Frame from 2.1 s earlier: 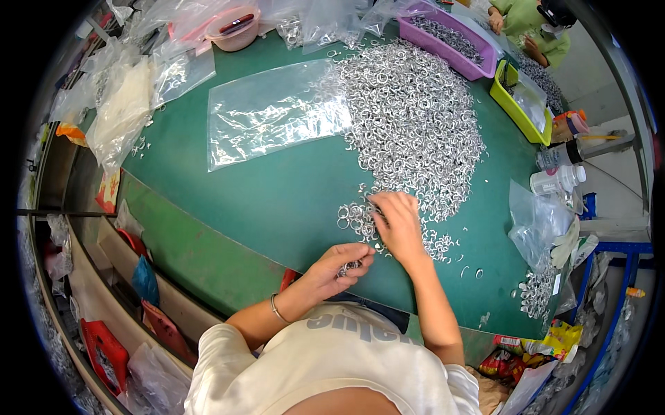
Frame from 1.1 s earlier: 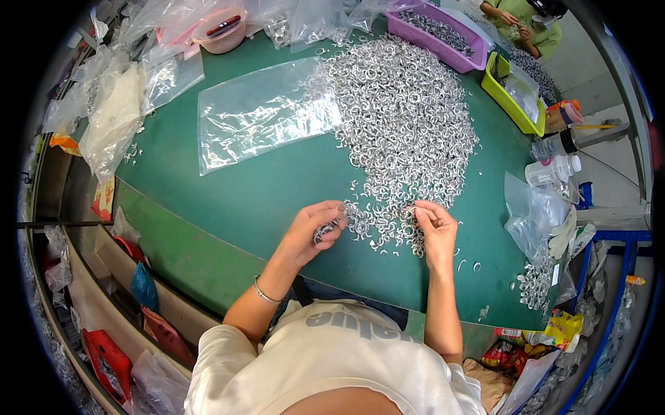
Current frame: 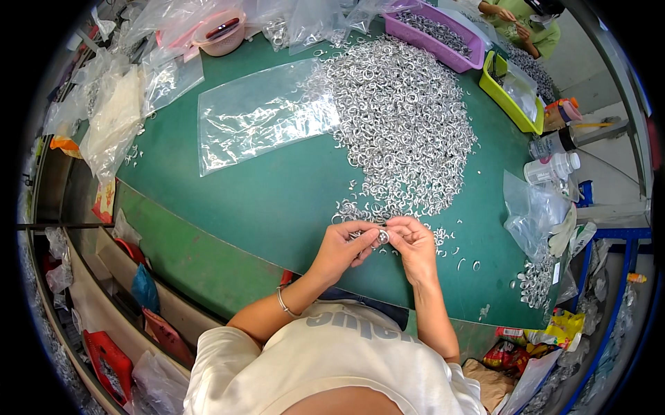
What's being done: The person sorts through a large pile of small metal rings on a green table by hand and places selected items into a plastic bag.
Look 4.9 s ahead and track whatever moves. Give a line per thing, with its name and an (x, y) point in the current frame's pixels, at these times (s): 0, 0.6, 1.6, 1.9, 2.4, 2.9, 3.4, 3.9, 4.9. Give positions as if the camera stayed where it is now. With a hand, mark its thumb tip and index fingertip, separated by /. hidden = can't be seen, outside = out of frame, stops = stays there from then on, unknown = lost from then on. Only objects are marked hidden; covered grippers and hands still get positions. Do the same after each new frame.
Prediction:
handful of small metal rings: (356, 238) (352, 243) (358, 248) (356, 251) (356, 248) (359, 247) (360, 256) stops
thin metal ring piece: (382, 236) (382, 235) (383, 241) (382, 242) (380, 246) (383, 245) (378, 251) (379, 245) (381, 235)
left hand: (375, 234)/(382, 232) (372, 237)/(374, 234) (374, 250)/(375, 243) (373, 248)/(375, 242) (375, 250)/(377, 243) (376, 251)/(382, 239) (382, 260)/(384, 246) (378, 246)/(383, 233) (370, 231)/(383, 226)
right hand: (388, 232)/(388, 221) (391, 235)/(395, 227) (380, 252)/(385, 222) (381, 252)/(384, 229) (389, 245)/(389, 246) (392, 242)/(385, 262) (387, 247)/(388, 262) (386, 236)/(376, 239) (395, 231)/(387, 242)

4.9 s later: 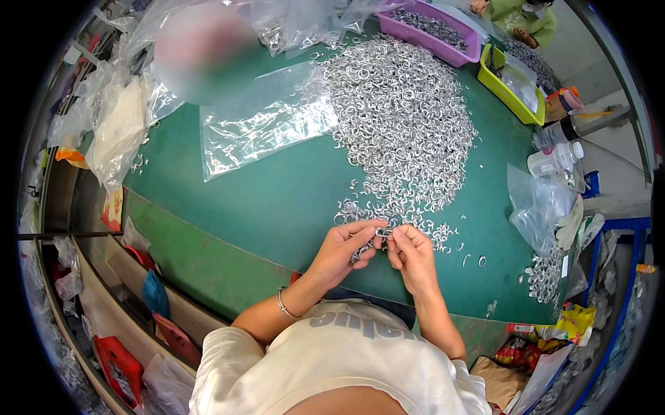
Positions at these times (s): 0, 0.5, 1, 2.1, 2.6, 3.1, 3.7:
clear plastic bag: (266, 119) (266, 119) (266, 119) (266, 119) (258, 130) (247, 194) (275, 221)
handful of small metal rings: (361, 251) (363, 244) (350, 238) (339, 218) (298, 221) (282, 233) (303, 285)
left hand: (371, 229)/(385, 224) (379, 240)/(389, 229) (352, 210)/(367, 219) (333, 190)/(339, 196) (292, 193)/(300, 196) (303, 232)/(289, 213) (316, 275)/(315, 270)
right hand: (397, 228)/(389, 240) (403, 232)/(394, 241) (480, 63)/(465, 62) (353, 142)/(358, 125) (323, 125)/(324, 123) (305, 244)/(315, 246) (344, 244)/(336, 243)

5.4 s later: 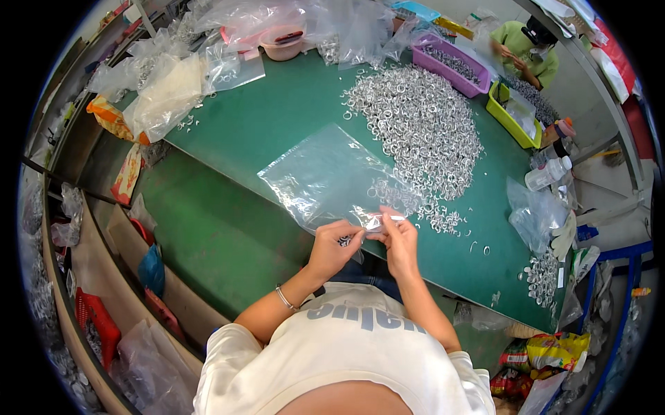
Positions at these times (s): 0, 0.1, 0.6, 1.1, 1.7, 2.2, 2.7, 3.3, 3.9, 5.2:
clear plastic bag: (336, 182) (332, 184) (329, 191) (336, 177) (347, 169) (340, 168) (334, 151) (361, 161) (351, 181) (318, 99)
handful of small metal rings: (344, 241) (346, 247) (350, 257) (337, 234) (295, 192) hidden hidden (352, 163) hidden (307, 112)
left hand: (360, 233)/(362, 229) (361, 240)/(363, 236) (364, 249)/(365, 245) (354, 226)/(356, 226) (320, 185)/(323, 177) (350, 219)/(353, 200) (348, 146)/(327, 120) (324, 158)/(326, 154) (296, 158)/(297, 163) (291, 105)/(278, 92)
right hand: (384, 215)/(380, 206) (381, 215)/(387, 202) (383, 205)/(381, 202) (377, 221)/(370, 221) (386, 208)/(383, 211) (369, 219)/(370, 215) (372, 216)/(369, 214) (411, 193)/(399, 191) (392, 163)/(390, 168) (374, 168)/(374, 160)

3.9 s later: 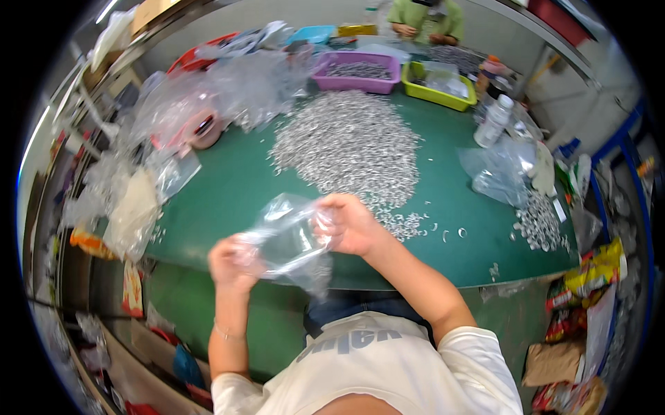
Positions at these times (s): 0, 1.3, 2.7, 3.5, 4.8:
clear plastic bag: (291, 241) (245, 176) stops
small metal fragment: hidden hidden hidden (395, 192) (559, 252)
left hand: (239, 242)/(240, 246) (223, 193)/(209, 186) (309, 354)/(314, 359) (311, 319)/(315, 322) (297, 318)/(300, 316)
right hand: (318, 208)/(316, 215) (319, 212)/(318, 204) (378, 180)/(378, 173) (399, 195)/(405, 178) (558, 253)/(559, 254)

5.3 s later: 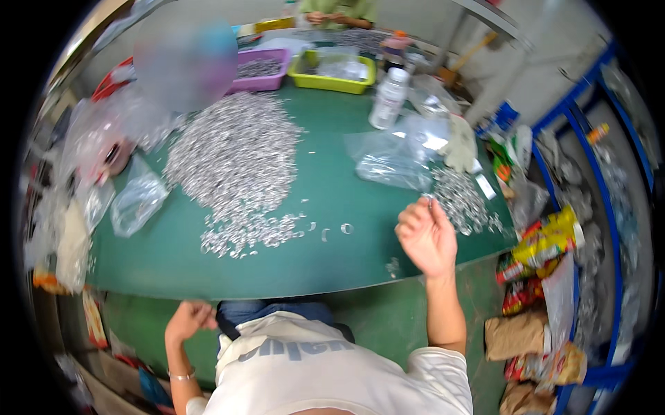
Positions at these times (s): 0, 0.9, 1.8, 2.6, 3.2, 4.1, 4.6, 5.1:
wide metal ring: hidden hidden hidden (222, 209) (225, 218) (230, 234) (259, 232) (259, 233)
left hand: (208, 310)/(211, 317) (248, 247)/(254, 236) (229, 221)/(233, 210) (218, 232)/(221, 221) (216, 226)/(215, 211) (226, 241)/(220, 218) (252, 242)/(254, 225) (253, 240)/(255, 226)
right hand: (437, 200)/(432, 204) (267, 232)/(248, 241) (256, 241)/(251, 238) (242, 224)/(240, 188) (241, 212)/(234, 176) (238, 238)/(247, 210) (260, 239)/(260, 213) (262, 237)/(266, 209)

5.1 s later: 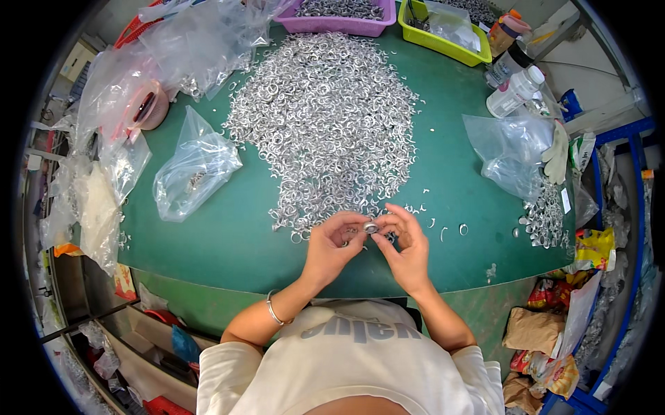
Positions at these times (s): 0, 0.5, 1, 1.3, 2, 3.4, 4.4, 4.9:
wide metal ring: (371, 228) (375, 235) (366, 242) (367, 238) (513, 232) (530, 229) (526, 211) hidden
left hand: (364, 237)/(366, 219) (367, 243)/(370, 221) (359, 241)/(363, 220) (354, 240)/(360, 218) (347, 220)/(350, 199) (347, 235)/(342, 201) (361, 236)/(367, 216) (372, 238)/(381, 219)
right hand: (376, 234)/(387, 203) (382, 235)/(392, 214) (369, 247)/(368, 227) (365, 244)/(365, 224) (508, 234)/(523, 226) (524, 229)/(537, 221) (528, 213)/(533, 207) (511, 220)/(521, 214)

